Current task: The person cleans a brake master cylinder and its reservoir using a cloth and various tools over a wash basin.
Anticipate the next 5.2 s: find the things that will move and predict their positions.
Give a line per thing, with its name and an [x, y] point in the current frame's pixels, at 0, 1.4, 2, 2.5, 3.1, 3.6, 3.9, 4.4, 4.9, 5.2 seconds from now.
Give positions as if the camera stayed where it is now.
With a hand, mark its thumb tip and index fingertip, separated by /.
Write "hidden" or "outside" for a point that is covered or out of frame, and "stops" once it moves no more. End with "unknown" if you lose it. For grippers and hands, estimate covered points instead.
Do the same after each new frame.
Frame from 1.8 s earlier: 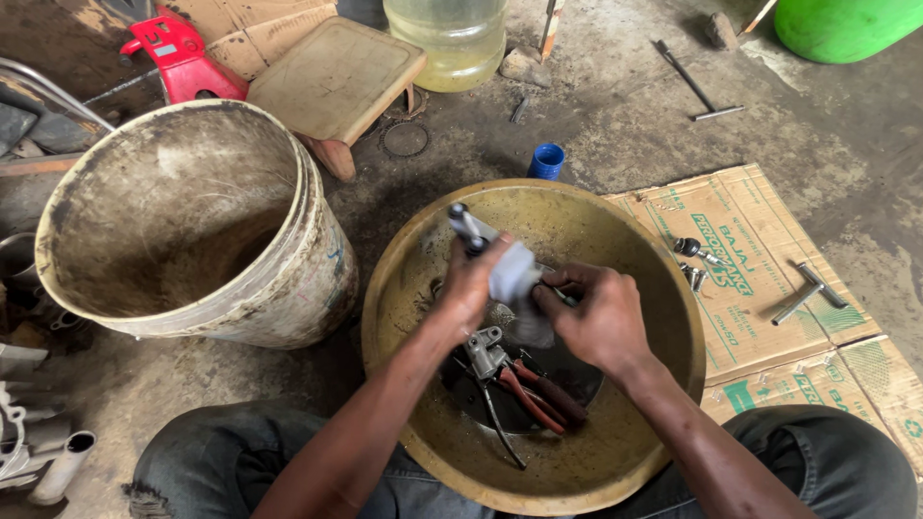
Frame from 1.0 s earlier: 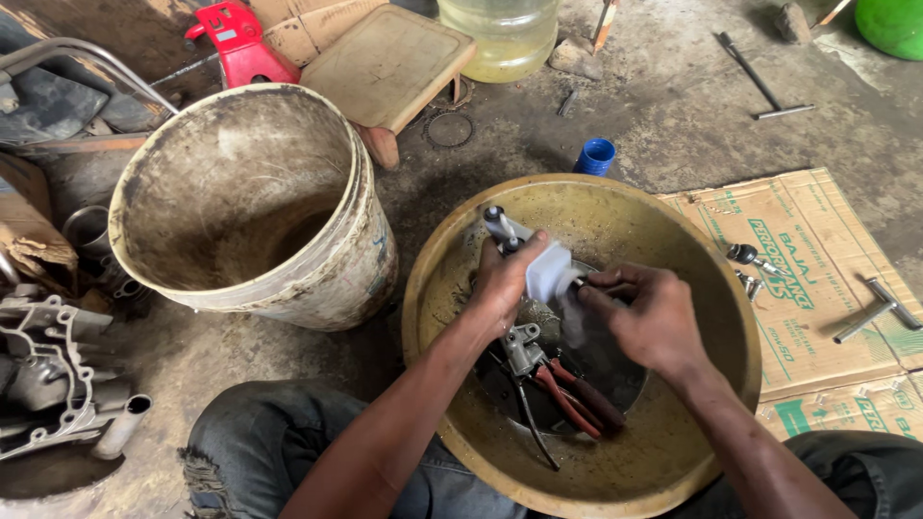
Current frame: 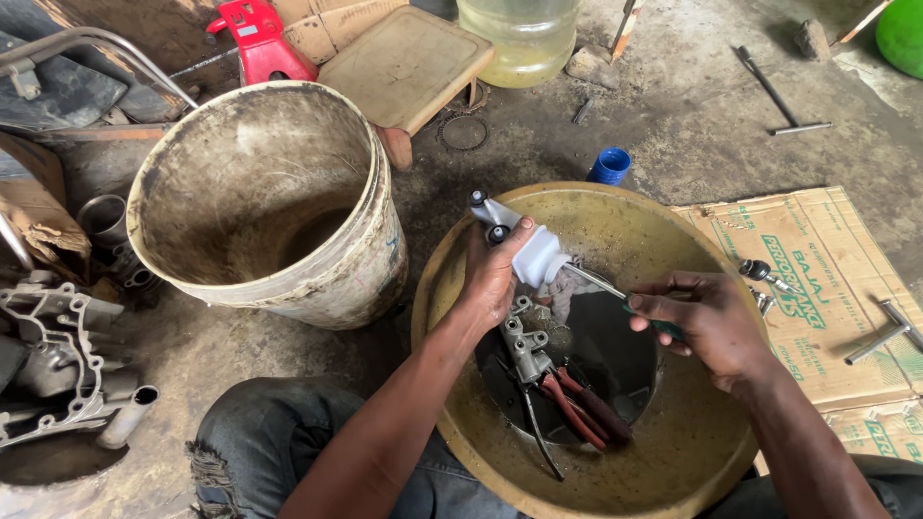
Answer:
white plastic brake fluid reservoir: [531, 252] [544, 257] [568, 285] [547, 269] [554, 287] [538, 276] [518, 262] [550, 291] [545, 285] [538, 278]
green-handled screwdriver: [635, 306] [622, 302] [632, 312] [623, 289] [623, 302] [602, 296] [596, 298] [608, 307] [590, 338] [577, 317]
grey cloth rag: [562, 293] [577, 300] [599, 334] [585, 307] [588, 325] [564, 321] [544, 296] [576, 333] [564, 329] [556, 315]
left hand: [528, 224]/[506, 212] [525, 234]/[490, 202] [569, 269]/[515, 229] [541, 246]/[528, 222] [556, 268]/[546, 253] [536, 259]/[523, 236] [523, 236]/[513, 224] [551, 271]/[532, 249] [555, 267]/[530, 231] [543, 257]/[538, 228]
right hand: [639, 306]/[633, 301] [623, 305]/[625, 304] [614, 311]/[617, 314] [605, 298]/[604, 286] [599, 308]/[598, 298] [573, 300]/[580, 284] [597, 308]/[601, 302] [586, 317]/[592, 311] [574, 314]/[565, 324] [564, 313]/[563, 332]

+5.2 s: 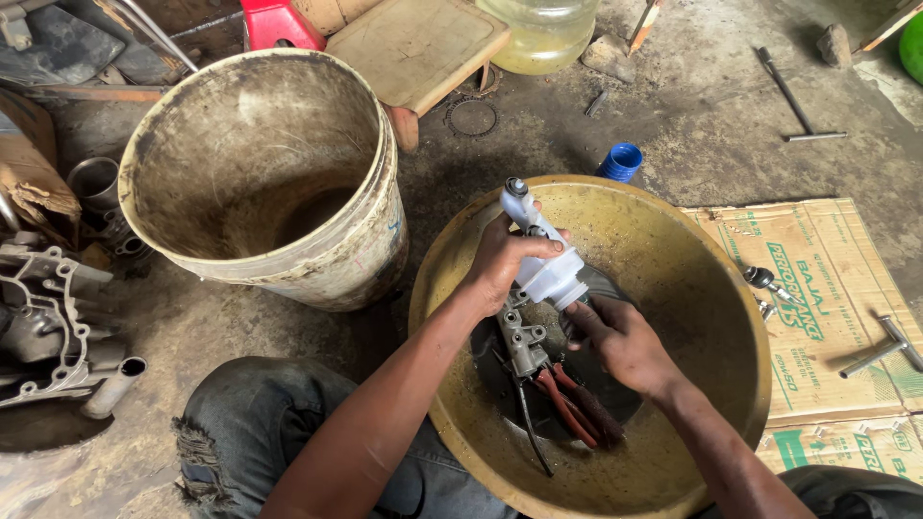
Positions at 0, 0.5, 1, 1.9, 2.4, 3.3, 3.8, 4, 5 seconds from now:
white plastic brake fluid reservoir: [548, 268] [526, 236] [499, 215] [554, 262] [533, 233] [556, 256] [571, 257] [558, 254] [522, 227]
green-handled screwdriver: [584, 310] [572, 304] [574, 315] [583, 319] [569, 304] [590, 311] [603, 296] [592, 298] [574, 304]
grey cloth rag: [563, 307] [551, 285] [537, 281] [545, 288] [549, 291] hidden hidden hidden [554, 286]
left hand: [556, 246]/[552, 216] [552, 224]/[535, 218] [524, 202]/[496, 193] [576, 275]/[538, 243] [548, 231]/[519, 213] [582, 267]/[537, 241] [579, 249]/[556, 241] [546, 256]/[554, 235] [469, 176]/[500, 183]
right hand: [572, 305]/[568, 325] [563, 310]/[562, 333] [570, 329]/[574, 337] [571, 326]/[567, 328] [563, 316]/[565, 329] [578, 322]/[583, 319] [588, 308]/[602, 304] [572, 302]/[600, 270] [579, 318]/[570, 340]

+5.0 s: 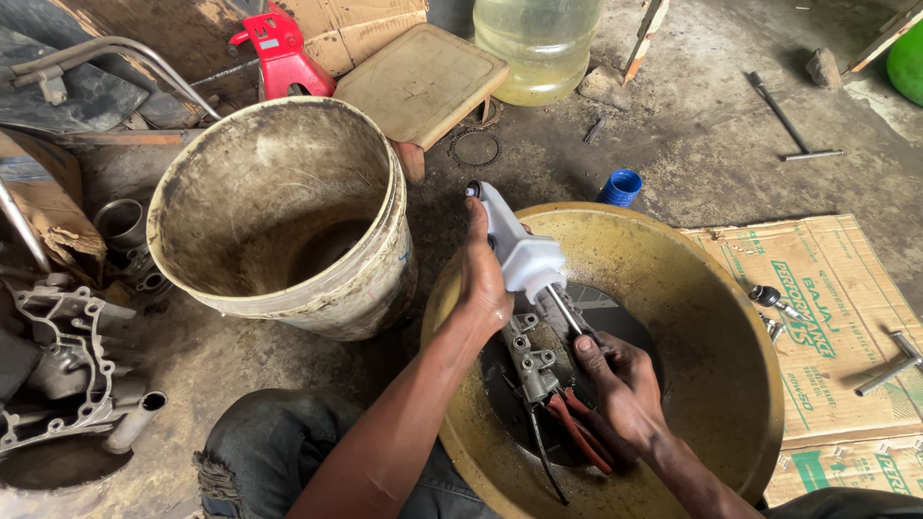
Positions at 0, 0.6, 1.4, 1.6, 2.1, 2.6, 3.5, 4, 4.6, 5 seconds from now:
white plastic brake fluid reservoir: [525, 257] [547, 285] [551, 285] [532, 265] [551, 277] [516, 270] [510, 270] [529, 277] [542, 292] [528, 281]
green-handled screwdriver: [580, 330] [597, 327] [601, 330] [586, 327] [583, 324] [576, 356] [551, 345] [551, 338] [561, 355] [554, 346]
grey cloth rag: [560, 313] hidden hidden [567, 327] [559, 325] [551, 322] [538, 325] [561, 335] [573, 346] [566, 342]
left hand: [472, 210]/[502, 215] [504, 231]/[516, 276] [502, 228]/[517, 224] [476, 228]/[483, 219] [461, 223]/[493, 237] [453, 206]/[495, 216] [446, 215]/[492, 228] [470, 205]/[510, 211] [480, 216]/[520, 228] [469, 204]/[509, 228]
right hand: [585, 345]/[578, 366] [575, 325]/[574, 352] [591, 330]/[568, 348] [595, 337]/[580, 357] [579, 330]/[583, 343] [574, 353]/[572, 372] [556, 346]/[545, 369] [556, 335]/[558, 375] [568, 350]/[546, 373] [559, 343]/[550, 374]

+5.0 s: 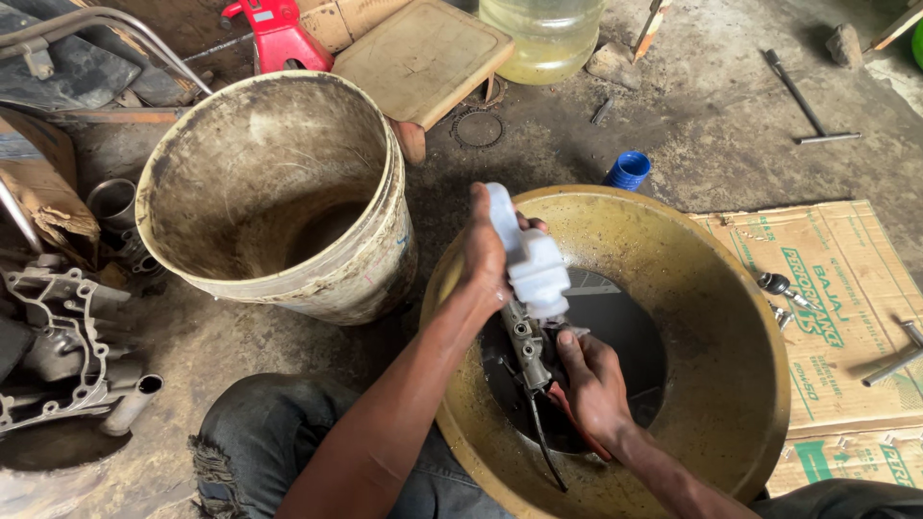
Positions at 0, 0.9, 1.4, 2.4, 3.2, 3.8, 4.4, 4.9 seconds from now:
white plastic brake fluid reservoir: [534, 268] [506, 232] [509, 253] [521, 291] [506, 244] [509, 255] [529, 260] [525, 260]
green-handled screwdriver: [560, 334] [658, 330] [683, 323] [652, 315] [657, 403] stops
grey cloth rag: [571, 330] [606, 293] [631, 278] [586, 282] [567, 308] [581, 315] [625, 296] [635, 215]
left hand: [473, 188]/[515, 213] [426, 184]/[461, 182] [472, 192]/[489, 192] [500, 206]/[522, 226] [476, 206]/[511, 210] stops
right hand: [564, 331]/[554, 363] [661, 327]/[660, 324] [688, 308]/[689, 312] [647, 311]/[660, 320] [567, 346]/[585, 300] [589, 286]/[580, 276] [625, 288]/[629, 246] [658, 212]/[678, 205]

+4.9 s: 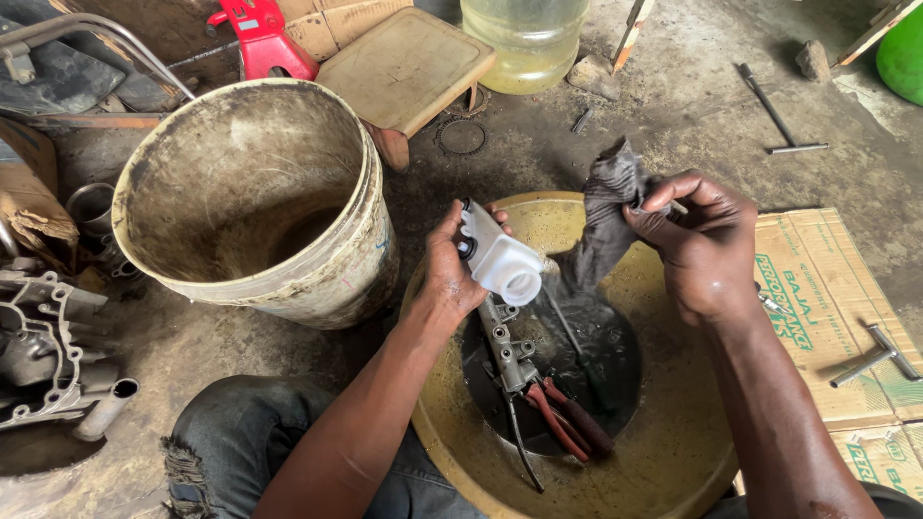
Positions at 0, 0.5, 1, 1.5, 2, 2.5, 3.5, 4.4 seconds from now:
white plastic brake fluid reservoir: [503, 261] [497, 256] [505, 254] [512, 257] [523, 276] [524, 283] [502, 259] [514, 264]
grey cloth rag: [606, 216] [575, 303] [552, 325] [559, 325] [549, 341] [548, 347] [584, 319] [546, 326]
left hand: [455, 203]/[492, 207] [444, 199]/[479, 210] [444, 200]/[484, 212] [459, 205]/[495, 216] [481, 213]/[503, 227] [488, 223]/[502, 239] [460, 213]/[493, 221] [467, 211]/[489, 226]
right hand: [629, 214]/[647, 206] [596, 255]/[591, 231] [546, 288]/[554, 262] [554, 289]/[554, 276] [570, 339]/[564, 311] [556, 352]/[564, 326] [600, 311]/[584, 284] [569, 334]/[545, 296]

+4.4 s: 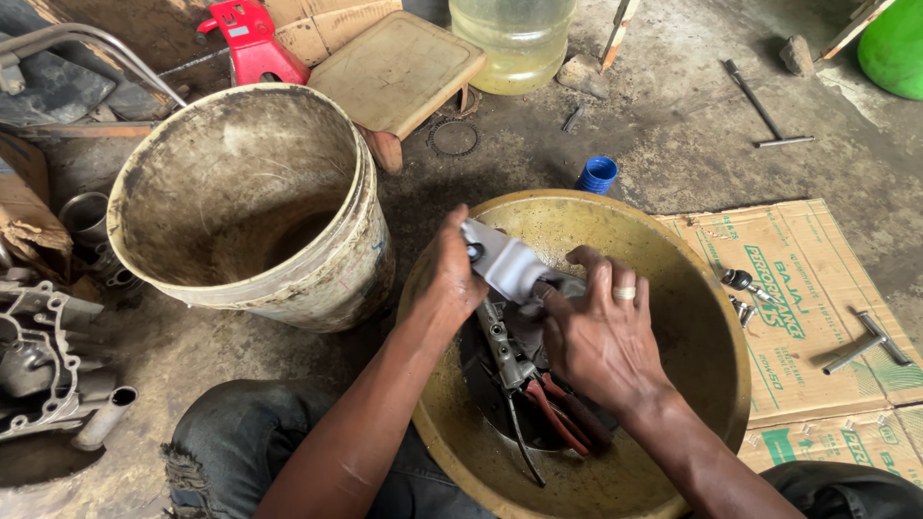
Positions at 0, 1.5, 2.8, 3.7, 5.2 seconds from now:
white plastic brake fluid reservoir: [506, 264] [519, 286] [522, 270] stops
grey cloth rag: [539, 323] [524, 348] [559, 319] [556, 321] [547, 327]
left hand: [459, 212]/[481, 227] [498, 215]/[520, 233] [471, 204]/[499, 218] [465, 203]/[489, 216] [460, 215]/[484, 227]
right hand: [562, 330]/[537, 293] [517, 377]/[511, 340] [572, 306]/[568, 297] [570, 285]/[557, 303] [592, 271]/[554, 281]

